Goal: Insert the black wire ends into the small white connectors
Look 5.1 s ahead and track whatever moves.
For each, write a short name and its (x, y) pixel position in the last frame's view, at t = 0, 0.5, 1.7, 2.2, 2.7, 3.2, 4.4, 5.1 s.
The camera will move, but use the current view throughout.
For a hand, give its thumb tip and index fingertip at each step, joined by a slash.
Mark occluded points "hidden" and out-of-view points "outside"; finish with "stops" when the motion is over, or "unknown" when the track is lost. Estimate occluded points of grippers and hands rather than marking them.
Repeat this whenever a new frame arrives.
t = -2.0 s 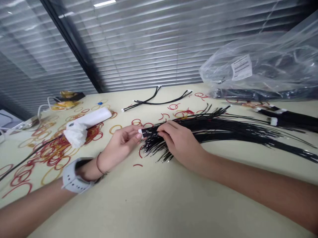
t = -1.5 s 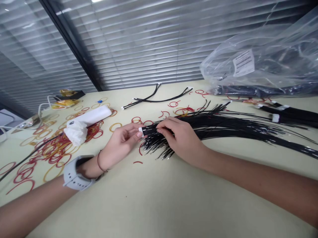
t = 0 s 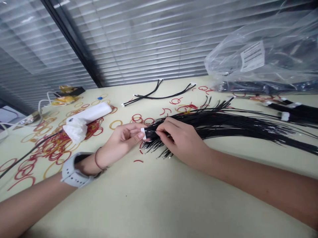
left hand: (149, 133)/(152, 131) (149, 136)/(151, 132) (150, 140)/(154, 135) (150, 140)/(155, 134) (151, 136)/(155, 134) (150, 134)/(153, 131) (150, 137)/(154, 134) (151, 139)/(153, 135)

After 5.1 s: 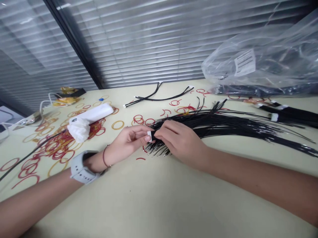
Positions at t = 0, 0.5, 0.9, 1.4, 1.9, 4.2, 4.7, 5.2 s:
white connector with black wires: (150, 136) (145, 131) (145, 131) (146, 131) (146, 131) (147, 134) (148, 133) (146, 130)
left hand: (153, 138)/(155, 135) (148, 131)/(152, 127) (149, 131)/(151, 129) (149, 131)/(153, 126) (150, 133)/(153, 128) (152, 134)/(154, 131) (152, 134)/(155, 129) (148, 130)/(153, 124)
right hand: (163, 136)/(158, 139) (164, 144)/(165, 150) (163, 132)/(162, 134) (162, 133)/(163, 135) (162, 135)/(162, 137) (171, 136)/(172, 140) (162, 136)/(159, 138) (167, 134)/(158, 130)

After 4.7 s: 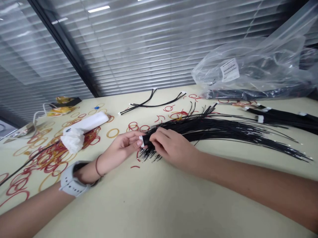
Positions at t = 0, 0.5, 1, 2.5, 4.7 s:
right hand: (156, 143)/(153, 145) (160, 141)/(152, 137) (159, 139)/(149, 132) (157, 142)/(148, 137) unknown

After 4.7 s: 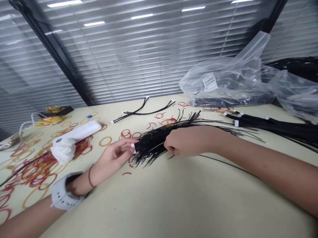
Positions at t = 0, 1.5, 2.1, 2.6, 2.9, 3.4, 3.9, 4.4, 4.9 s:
single black wire: hidden (199, 156) (201, 148) (202, 149) (202, 149) (204, 149) (203, 149) (214, 149) (210, 150)

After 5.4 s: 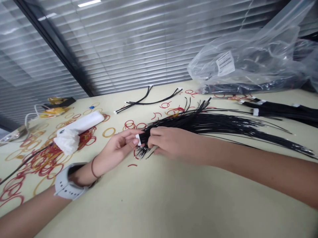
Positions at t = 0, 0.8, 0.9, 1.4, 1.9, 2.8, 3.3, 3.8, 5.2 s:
left hand: (142, 140)/(145, 132) (142, 139)/(146, 132) (142, 139)/(146, 131) (143, 140)/(146, 132) (143, 140)/(148, 132) (143, 148)/(147, 138) (140, 138)/(144, 130) (140, 137)/(144, 131) (143, 143)/(146, 135)
right hand: (155, 148)/(154, 151) (164, 138)/(153, 140) (162, 138)/(153, 139) (159, 138)/(157, 140) (158, 140)/(156, 141) (157, 143)/(154, 145) (176, 143)/(173, 143) unknown

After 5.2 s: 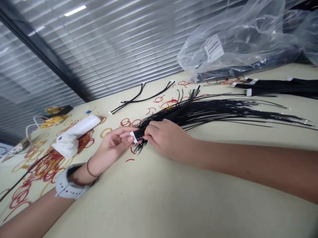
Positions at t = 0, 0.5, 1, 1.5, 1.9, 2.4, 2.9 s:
white connector with black wires: (134, 137) (135, 138) (136, 140) (135, 138) (135, 139) (136, 141) (137, 145)
left hand: (136, 138)/(139, 131) (138, 140)/(141, 131) (139, 141)/(142, 134) (137, 139)/(140, 131) (138, 140)/(141, 132) (139, 143)/(142, 135) (139, 149)/(143, 138)
right hand: (150, 136)/(150, 139) (150, 137)/(150, 139) (148, 140)/(150, 141) (152, 135)/(148, 137) (149, 138)/(149, 141) (148, 139)/(147, 144) (146, 144)/(146, 147)

